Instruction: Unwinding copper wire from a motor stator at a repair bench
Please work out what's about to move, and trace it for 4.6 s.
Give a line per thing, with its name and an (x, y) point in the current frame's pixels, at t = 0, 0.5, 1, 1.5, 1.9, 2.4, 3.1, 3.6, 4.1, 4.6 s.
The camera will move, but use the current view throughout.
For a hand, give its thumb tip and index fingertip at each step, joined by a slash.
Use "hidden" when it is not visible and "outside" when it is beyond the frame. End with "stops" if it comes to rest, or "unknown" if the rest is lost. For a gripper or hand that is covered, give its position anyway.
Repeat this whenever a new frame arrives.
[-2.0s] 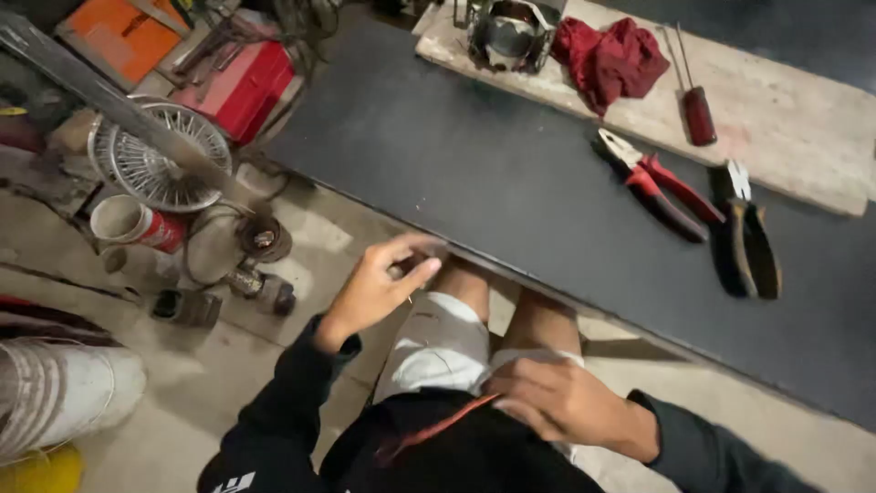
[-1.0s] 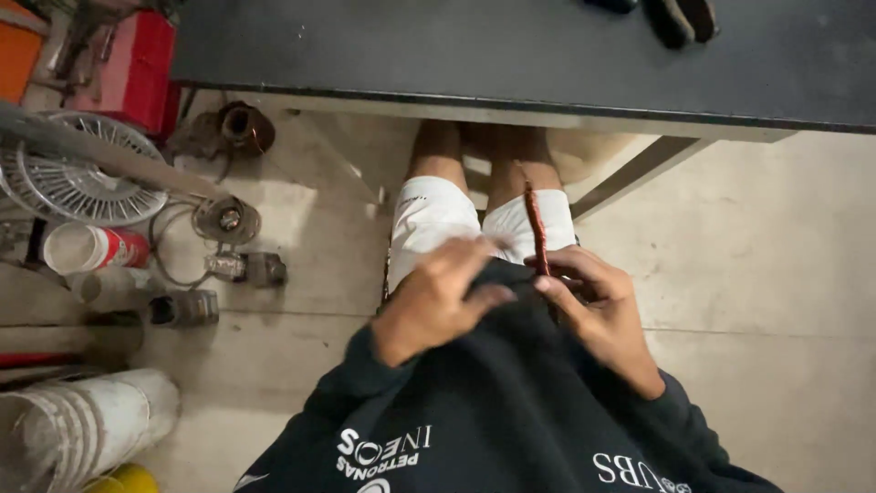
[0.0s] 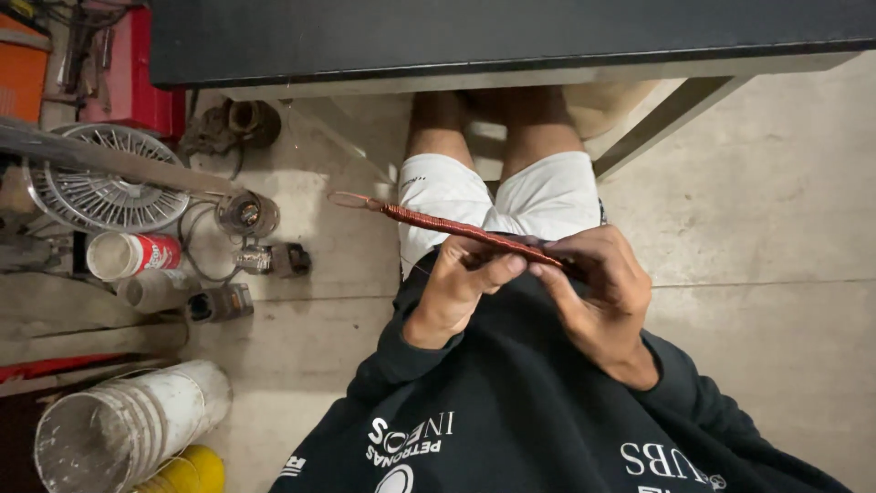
long wound copper wire bundle: (472, 234) (476, 224) (492, 204) (496, 218) (482, 212) (487, 213) (487, 217) (480, 225) (472, 225) (470, 240)
right hand: (532, 262)/(553, 249) (536, 270)/(546, 253) (538, 268)/(526, 258) (539, 265)/(529, 291) (520, 261)/(534, 243) (530, 265)/(514, 262) (506, 270)/(525, 248) (538, 254)/(515, 267) (516, 273)/(518, 243) (519, 278)/(523, 266)

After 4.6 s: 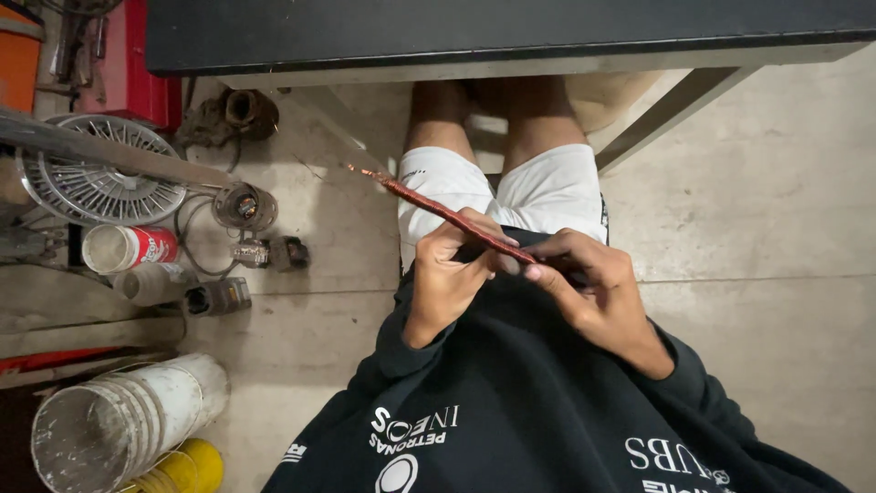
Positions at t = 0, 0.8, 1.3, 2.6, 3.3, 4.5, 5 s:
right hand: (523, 269)/(527, 256) (536, 261)/(512, 261) (529, 264)/(530, 251) (533, 263)/(521, 255) (517, 266)/(528, 248) (520, 270)/(513, 254) (532, 256)/(508, 281)

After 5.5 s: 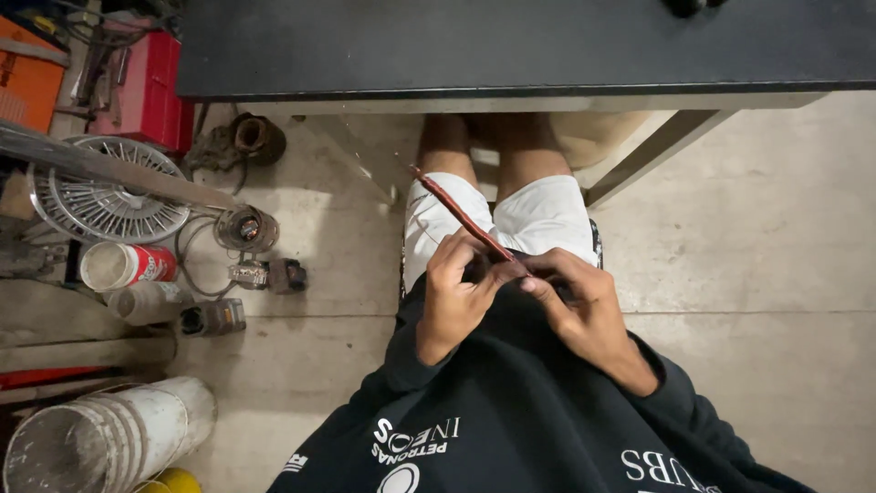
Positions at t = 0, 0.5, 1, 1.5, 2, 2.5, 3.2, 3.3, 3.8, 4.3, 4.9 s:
left hand: (523, 265)/(502, 255) (515, 265)/(516, 257) (523, 260)/(513, 251) (516, 255)/(513, 260) (507, 253)/(505, 261) (513, 263)/(523, 259) (511, 262)/(505, 258) (509, 264)/(503, 261) (505, 269)/(519, 262) (519, 265)/(518, 253) (509, 259)/(514, 259)
right hand: (519, 279)/(515, 264) (536, 277)/(513, 288) (523, 275)/(527, 255) (527, 276)/(523, 261) (537, 275)/(542, 262) (538, 275)/(518, 275) (522, 278)/(529, 261) (520, 284)/(519, 269) (534, 277)/(512, 277) (522, 278)/(527, 260) (534, 274)/(512, 275)

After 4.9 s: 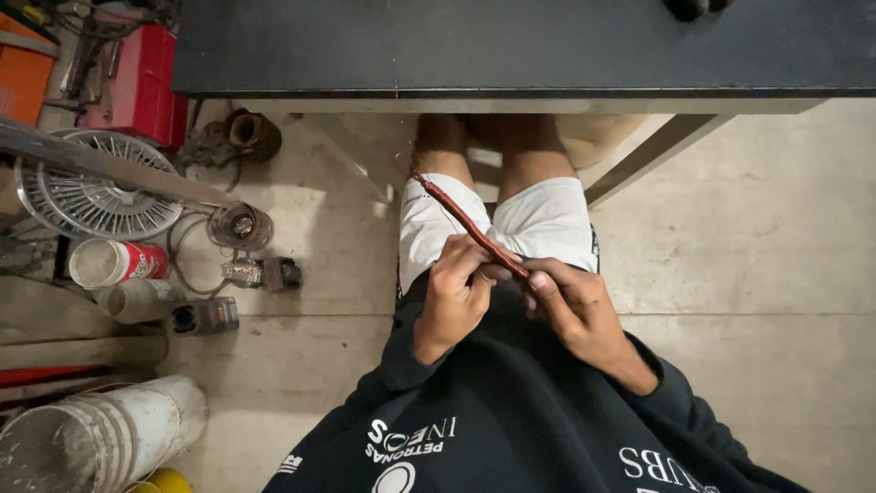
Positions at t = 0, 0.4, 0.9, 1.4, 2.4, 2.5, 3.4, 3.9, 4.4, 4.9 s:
long wound copper wire bundle: (490, 246) (487, 242) (487, 256) (484, 250) (481, 246) (483, 249) (484, 241) (483, 235) (478, 218) (477, 198)
left hand: (508, 261)/(513, 261) (511, 260)/(495, 259) (512, 265)/(514, 260) (510, 263)/(508, 257) (506, 259)/(504, 250) (505, 259)/(503, 250) (503, 252)/(509, 247) (497, 246)/(491, 241) (497, 233)/(499, 225) (507, 213)/(493, 204)
right hand: (534, 276)/(511, 276) (518, 281)/(517, 258) (525, 281)/(518, 267) (523, 272)/(514, 251) (529, 267)/(514, 258) (518, 276)/(516, 253) (533, 264)/(510, 265) (508, 269)/(513, 246) (524, 244)/(502, 245) (509, 232)/(517, 215)

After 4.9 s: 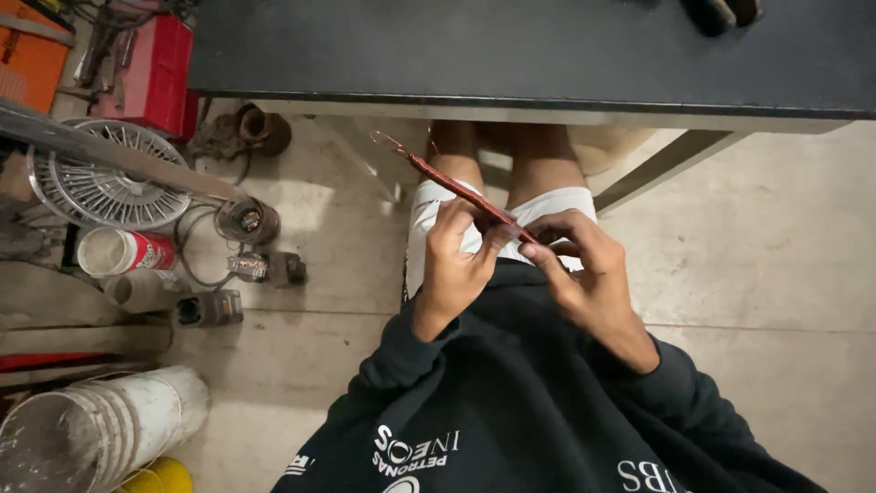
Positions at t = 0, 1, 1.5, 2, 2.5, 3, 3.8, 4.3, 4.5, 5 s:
long wound copper wire bundle: (491, 210) (488, 190) (486, 178) (490, 177) (492, 174) (489, 176) (489, 197) stops
left hand: (521, 228)/(507, 217) (520, 203)/(508, 192) (503, 189)/(510, 187) (502, 187)/(509, 181) (506, 184)/(507, 183) (508, 188)/(503, 176) (507, 207)/(506, 191) stops
right hand: (522, 245)/(531, 228) (518, 225)/(530, 204) (524, 214)/(517, 207) (527, 207)/(513, 192) (522, 202)/(525, 186) (527, 186)/(518, 173) (524, 195)/(520, 187) (519, 198)/(521, 186) (518, 201)/(519, 189) (520, 193)/(525, 184)

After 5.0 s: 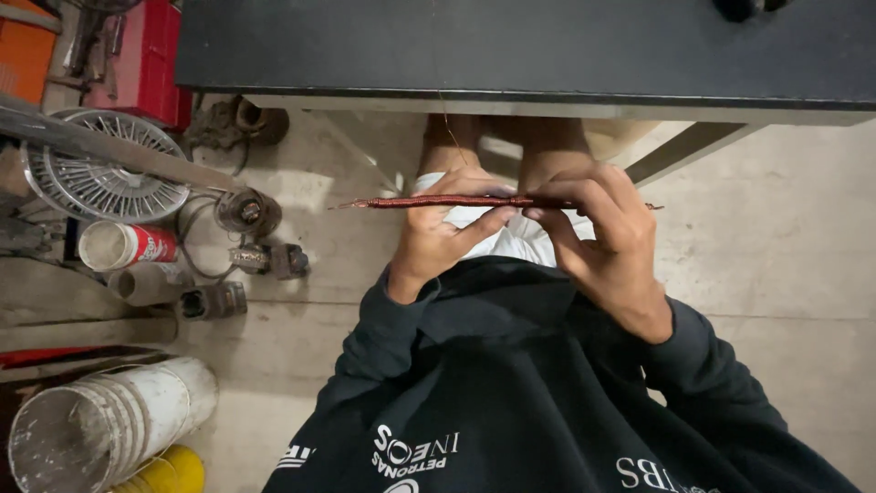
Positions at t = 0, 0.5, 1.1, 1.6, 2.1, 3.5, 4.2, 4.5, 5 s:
long wound copper wire bundle: (494, 201) (486, 193) (481, 189) (479, 199) (494, 197) (497, 202) (488, 202) (486, 197) (491, 178)
left hand: (513, 211)/(508, 192) (512, 206)/(514, 189) (497, 202)/(505, 186) (503, 212)/(506, 194) (507, 208)/(505, 192) (520, 215)/(512, 192) (517, 214)/(511, 193) (514, 209)/(515, 203) (516, 206)/(512, 203)
right hand: (527, 198)/(532, 189) (528, 204)/(532, 211) (521, 200)/(521, 234) (519, 210)/(520, 217) (519, 208)/(522, 198) (536, 193)/(546, 201) (524, 211)/(530, 201) (529, 215)/(529, 215) (528, 211)/(526, 244)

